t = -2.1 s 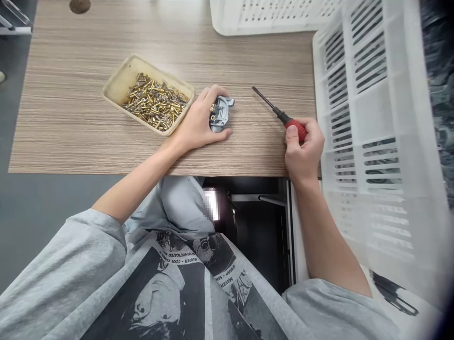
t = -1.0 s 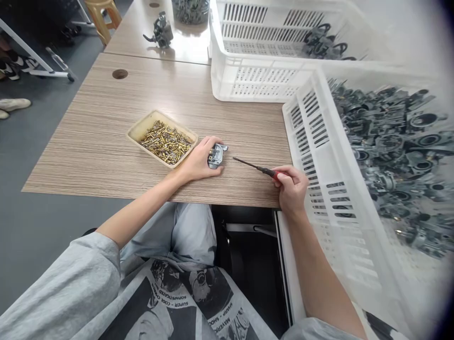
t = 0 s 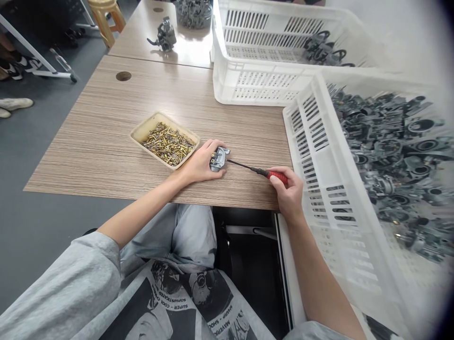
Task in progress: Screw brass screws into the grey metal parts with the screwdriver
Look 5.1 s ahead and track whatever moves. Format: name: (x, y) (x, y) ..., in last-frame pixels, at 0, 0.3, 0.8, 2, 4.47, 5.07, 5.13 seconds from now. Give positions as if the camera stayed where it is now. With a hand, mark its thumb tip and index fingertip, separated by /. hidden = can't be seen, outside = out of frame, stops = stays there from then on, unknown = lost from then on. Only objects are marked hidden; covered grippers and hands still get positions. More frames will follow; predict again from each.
red-handled screwdriver: (259, 171) (260, 170) (260, 170) (259, 169) (265, 164) stops
grey metal part: (219, 159) (219, 159) (219, 159) (218, 159) (209, 153) (216, 160) (215, 158)
right hand: (271, 176)/(268, 172) (272, 176)/(269, 171) (271, 174)/(269, 169) (275, 171)/(276, 177) (281, 169)/(280, 170) stops

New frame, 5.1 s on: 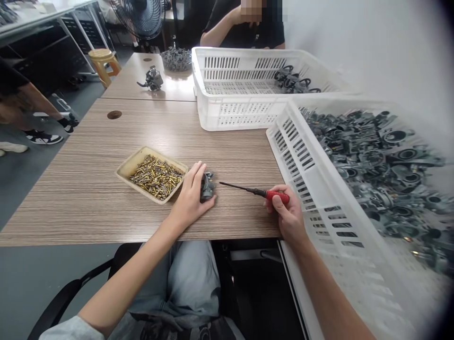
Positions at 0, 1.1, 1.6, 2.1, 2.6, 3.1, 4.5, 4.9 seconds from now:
red-handled screwdriver: (257, 191) (254, 193) (252, 191) (250, 188) (249, 186) (245, 187) stops
left hand: (213, 194)/(210, 164) (209, 199)/(222, 179) (209, 201)/(222, 183) (209, 200)/(221, 181) (210, 199)/(217, 177) stops

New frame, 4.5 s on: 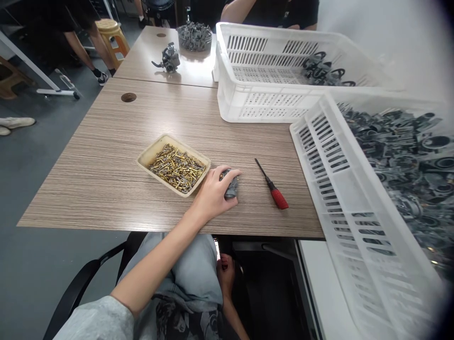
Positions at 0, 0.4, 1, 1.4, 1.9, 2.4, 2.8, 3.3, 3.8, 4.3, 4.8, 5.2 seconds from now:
red-handled screwdriver: (271, 185) (271, 185) (271, 185) (271, 185) (278, 181) (279, 194) stops
left hand: (232, 196)/(242, 174) (232, 195)/(242, 173) (232, 196)/(242, 173) (231, 196)/(241, 171) (230, 194)/(237, 165) (229, 194)/(240, 167) (229, 194)/(243, 169) (235, 193)/(245, 168) (239, 195)/(240, 168) (233, 196)/(243, 169) (230, 195)/(240, 165) (228, 194)/(239, 165)
right hand: (222, 257)/(221, 258) (224, 254)/(221, 261) (223, 254)/(216, 261) (261, 233)/(269, 223) (286, 192)/(286, 192) (296, 201)/(288, 194) (295, 202)/(285, 198) (298, 202)/(285, 201) (305, 199)/(291, 202) (305, 199)/(292, 202) (300, 201)/(289, 200) (297, 201)/(289, 198)

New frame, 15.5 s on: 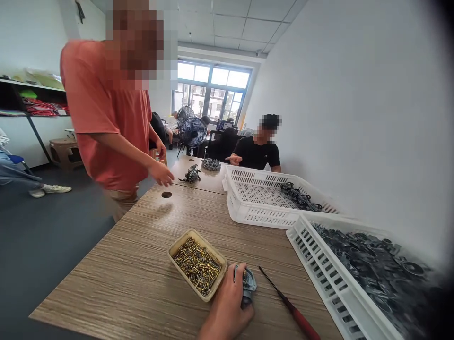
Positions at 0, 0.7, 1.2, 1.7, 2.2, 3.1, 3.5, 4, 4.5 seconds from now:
red-handled screwdriver: (288, 304) (288, 304) (288, 304) (288, 304) (293, 297) (303, 315) stops
left hand: (244, 309)/(246, 266) (245, 308)/(244, 266) (245, 309)/(244, 266) (245, 306)/(245, 265) (247, 303)/(245, 265) (254, 294)/(247, 264) (254, 296)/(248, 265) (252, 298)/(250, 267) (251, 299)/(250, 268)

